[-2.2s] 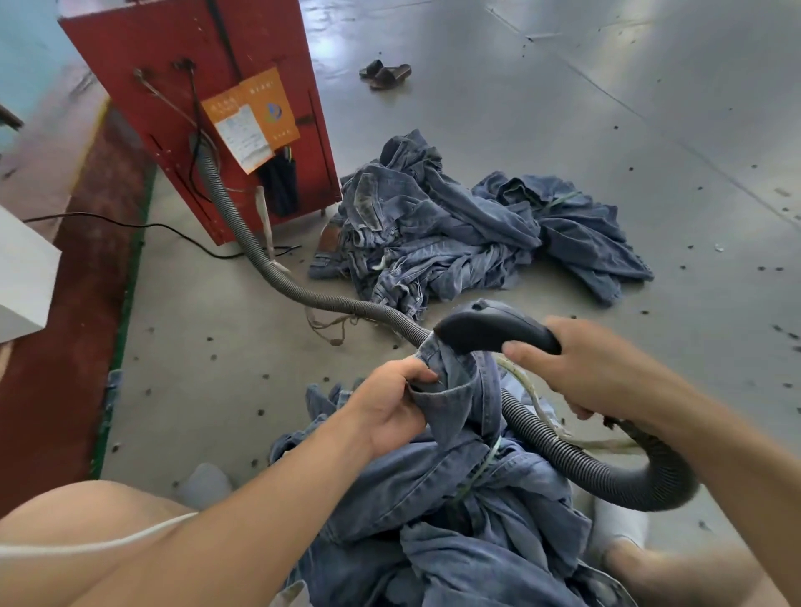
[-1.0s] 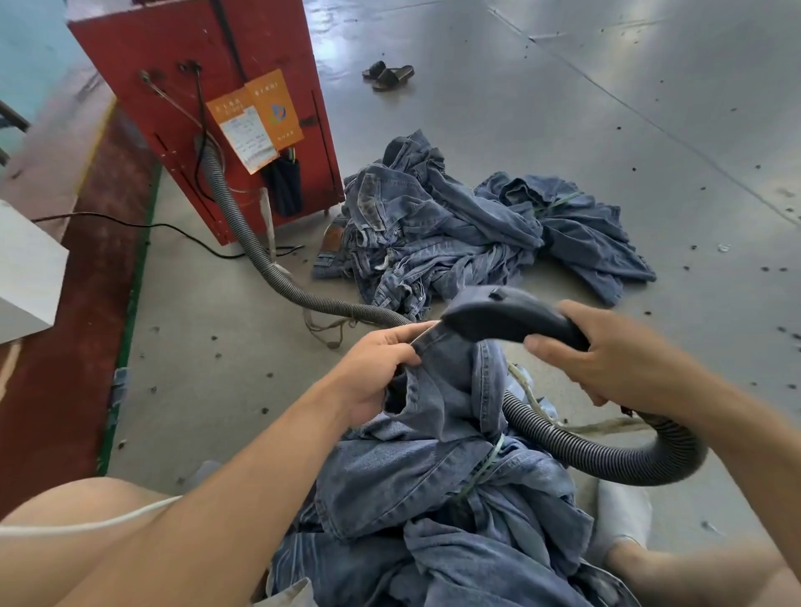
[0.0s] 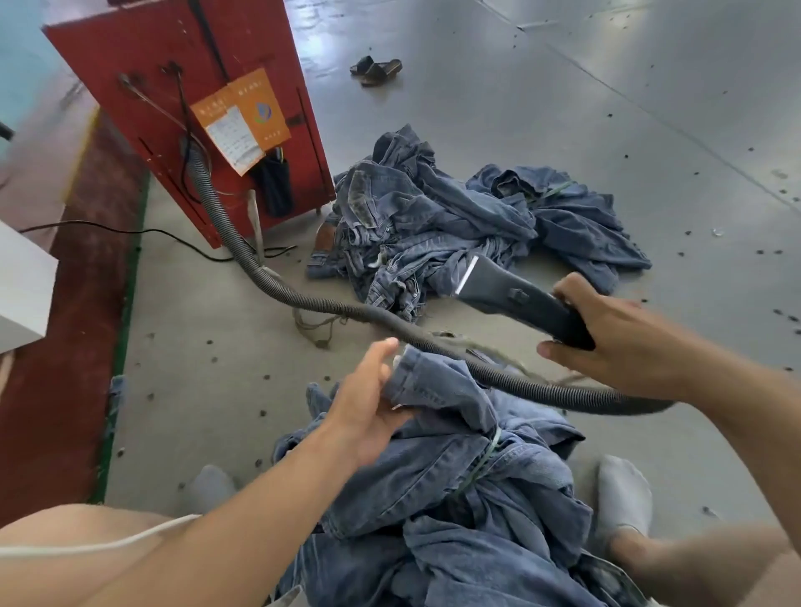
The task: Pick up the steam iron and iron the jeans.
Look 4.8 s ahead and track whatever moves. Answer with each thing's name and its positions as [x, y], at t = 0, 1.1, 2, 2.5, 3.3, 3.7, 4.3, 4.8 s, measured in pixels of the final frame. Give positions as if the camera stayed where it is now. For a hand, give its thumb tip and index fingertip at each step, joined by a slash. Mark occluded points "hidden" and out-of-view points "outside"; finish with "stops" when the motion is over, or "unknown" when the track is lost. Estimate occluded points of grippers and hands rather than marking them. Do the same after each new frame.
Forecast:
black handheld iron with hose: [523, 300] [482, 340] [468, 369] [499, 338] [464, 308] [479, 281] [485, 357] [474, 358]
bundle of blue jeans: [441, 491] [447, 491] [458, 514] [448, 498] [445, 475] [441, 479] [455, 492] [447, 487]
left hand: [409, 357]/[416, 373] [397, 360]/[447, 371] [430, 470]/[464, 490] [346, 416]/[343, 428] [342, 298]/[402, 316] [378, 293]/[398, 334] [375, 442]/[391, 394] [387, 404]/[418, 379]
right hand: [534, 352]/[560, 316] [492, 363]/[511, 344] [484, 395]/[498, 377] [509, 376]/[526, 358] [469, 341]/[496, 327] [480, 318]/[514, 309] [498, 384]/[519, 369] [487, 383]/[509, 371]

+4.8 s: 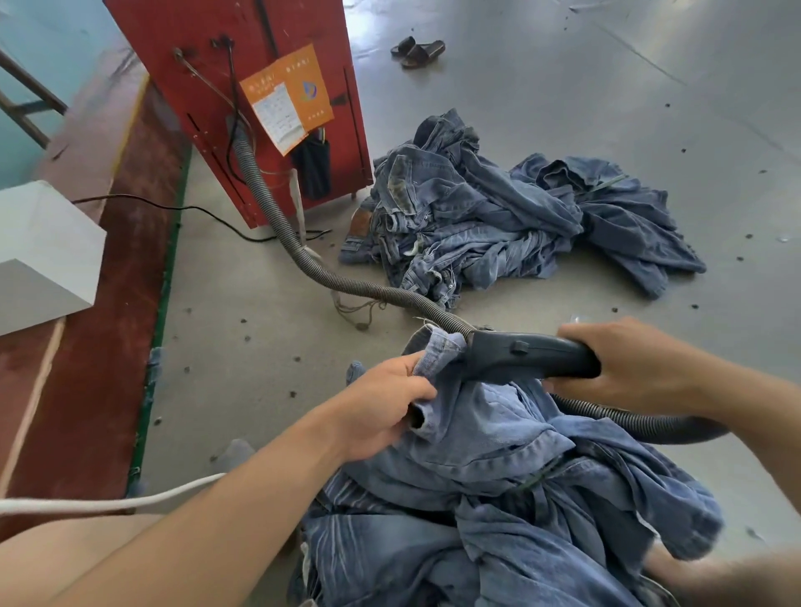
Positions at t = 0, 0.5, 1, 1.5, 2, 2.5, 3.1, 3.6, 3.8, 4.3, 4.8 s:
black handheld iron with hose: [528, 357] [524, 355] [516, 364] [524, 275] [537, 265] [526, 282] [529, 339] [561, 253] [549, 278] [561, 349] [571, 304]
bundle of blue jeans: [494, 488] [495, 491] [495, 498] [497, 499] [503, 493] [504, 476] [496, 472] [499, 471] [506, 482] [501, 488] [495, 480]
left hand: [431, 397]/[467, 374] [421, 408]/[480, 388] [423, 407]/[474, 402] [475, 412]/[510, 362] [435, 347]/[429, 329] [443, 348]/[455, 355] [410, 319]/[452, 324] [452, 351]/[468, 320] [510, 425]/[534, 379] [457, 374]/[460, 354] [431, 325]/[467, 328]
right hand: [541, 384]/[567, 373] [540, 389]/[549, 372] [534, 395]/[544, 377] [510, 330]/[544, 321] [548, 324]/[557, 320] [548, 325]/[548, 315] [546, 366]/[530, 332] [561, 290]/[574, 277] [546, 313]/[572, 308] [571, 389]/[566, 364] [580, 334]/[577, 308]

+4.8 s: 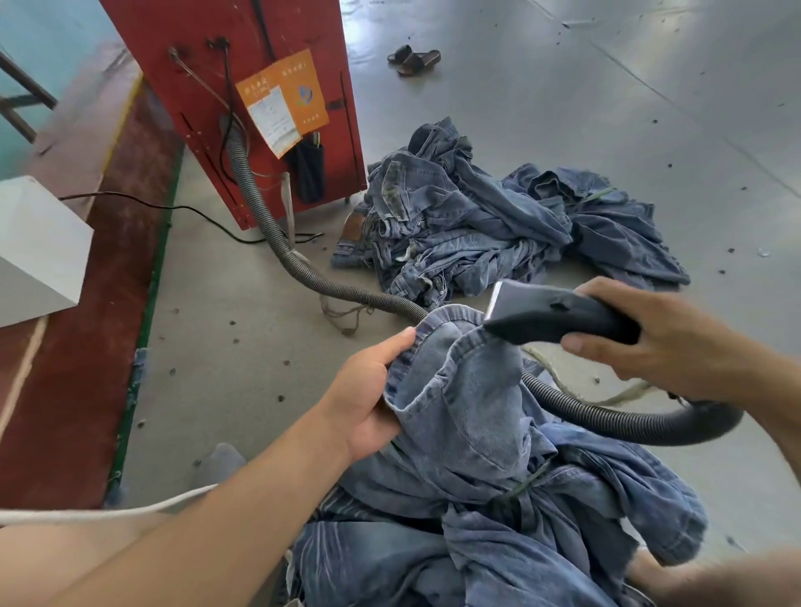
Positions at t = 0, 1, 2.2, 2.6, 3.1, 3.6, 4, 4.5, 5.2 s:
black handheld iron with hose: [558, 314] [514, 296] [555, 289] [549, 304] [553, 262] [529, 317] [536, 314] [570, 270] [557, 314]
left hand: [421, 332]/[457, 335] [474, 370]/[457, 361] [478, 358]/[480, 346] [483, 375]/[493, 362] [593, 491]/[555, 473] [423, 420]/[385, 407] [423, 360]/[402, 348] [469, 388]/[479, 370] [460, 394]/[479, 390]
right hand: [567, 344]/[564, 318] [507, 330]/[539, 322] [549, 312]/[570, 309] [541, 325]/[562, 320] [546, 288]/[569, 274] [531, 345]/[549, 325] [534, 344]/[552, 324] [563, 309]/[577, 290] [549, 376]/[574, 361]

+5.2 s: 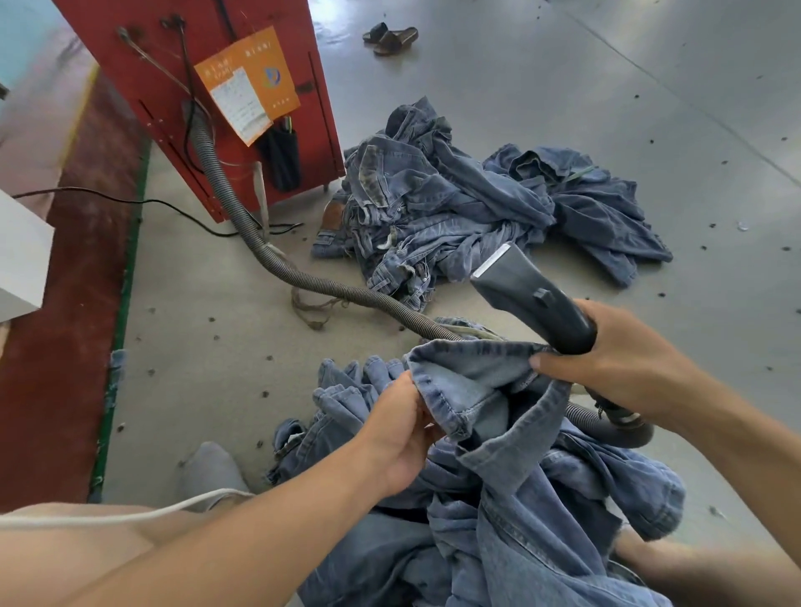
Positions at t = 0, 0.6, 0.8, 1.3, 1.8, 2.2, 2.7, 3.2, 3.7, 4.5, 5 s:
black handheld iron with hose: [536, 298] [518, 312] [530, 319] [504, 312] [545, 313] [532, 257] [472, 333] [572, 252] [523, 263] [547, 285] [534, 316]
left hand: [440, 384]/[460, 380] [411, 331]/[434, 349] [419, 335]/[439, 340] [432, 336]/[465, 336] [472, 351]/[474, 336] [474, 351]/[461, 342] [432, 349]/[452, 352] [386, 318]/[413, 346] [464, 392]/[466, 381] [472, 341]/[483, 338] [465, 350]/[464, 348]
right hand: [529, 363]/[554, 346] [517, 367]/[538, 315] [535, 369]/[552, 325] [504, 337]/[539, 337] [544, 329]/[564, 332] [511, 307]/[553, 298] [483, 387]/[508, 364] [548, 318]/[568, 310] [507, 322]/[556, 283] [552, 314]/[570, 313] [546, 343]/[566, 338]

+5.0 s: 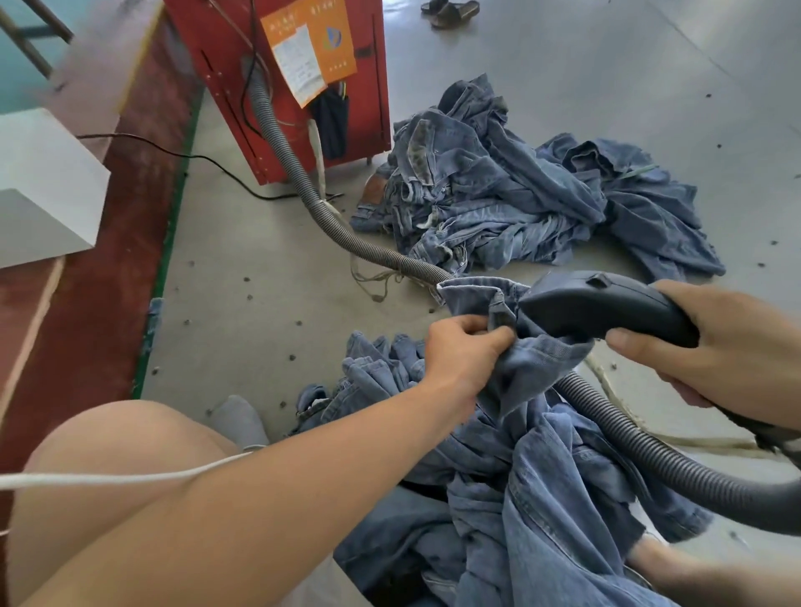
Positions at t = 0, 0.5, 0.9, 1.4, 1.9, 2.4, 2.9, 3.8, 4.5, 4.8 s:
black handheld iron with hose: [603, 305] [570, 312] [605, 291] [602, 278] [597, 244] [534, 297] [533, 301] [605, 374] [582, 255] [554, 297]
bundle of blue jeans: [501, 469] [507, 472] [499, 470] [502, 472] [506, 480] [496, 477] [496, 471] [500, 465] [505, 466] [511, 454]
left hand: [510, 336]/[510, 333] [529, 350]/[529, 345] [426, 311]/[447, 319] [488, 369]/[496, 360] [479, 508]/[488, 519] [545, 575]/[585, 541] [383, 400]/[360, 399] [437, 444]/[427, 416] [466, 389]/[466, 391] [480, 351]/[468, 343]
right hand: [616, 333]/[633, 332] [574, 337]/[605, 337] [609, 324]/[619, 313] [606, 313]/[622, 297] [598, 276]/[611, 254] [541, 326]/[551, 305] [541, 330]/[548, 307] [594, 413]/[616, 396] [596, 291]/[622, 265] [571, 309]/[551, 272]

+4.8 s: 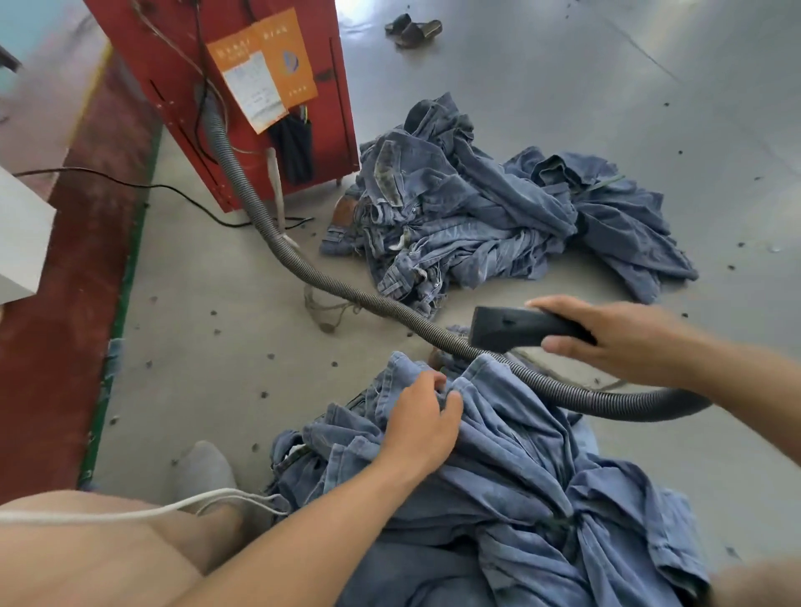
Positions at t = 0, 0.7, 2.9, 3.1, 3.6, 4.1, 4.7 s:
black handheld iron with hose: [526, 329] [528, 330] [634, 264] [557, 314] [531, 326] [519, 388] [484, 390]
bundle of blue jeans: [494, 498] [499, 506] [495, 470] [474, 496] [464, 507] [462, 506] [460, 517]
left hand: [455, 386]/[444, 376] [530, 463]/[532, 438] [460, 379]/[449, 388] [436, 410]/[409, 410] [452, 448]/[408, 420] [416, 443]/[430, 403] [433, 433]/[457, 400]
right hand: [544, 343]/[521, 301] [533, 367]/[555, 332] [631, 301]/[653, 300] [567, 358]/[577, 338] [544, 367]/[563, 350] [546, 415]/[534, 385] [511, 415]/[504, 392]

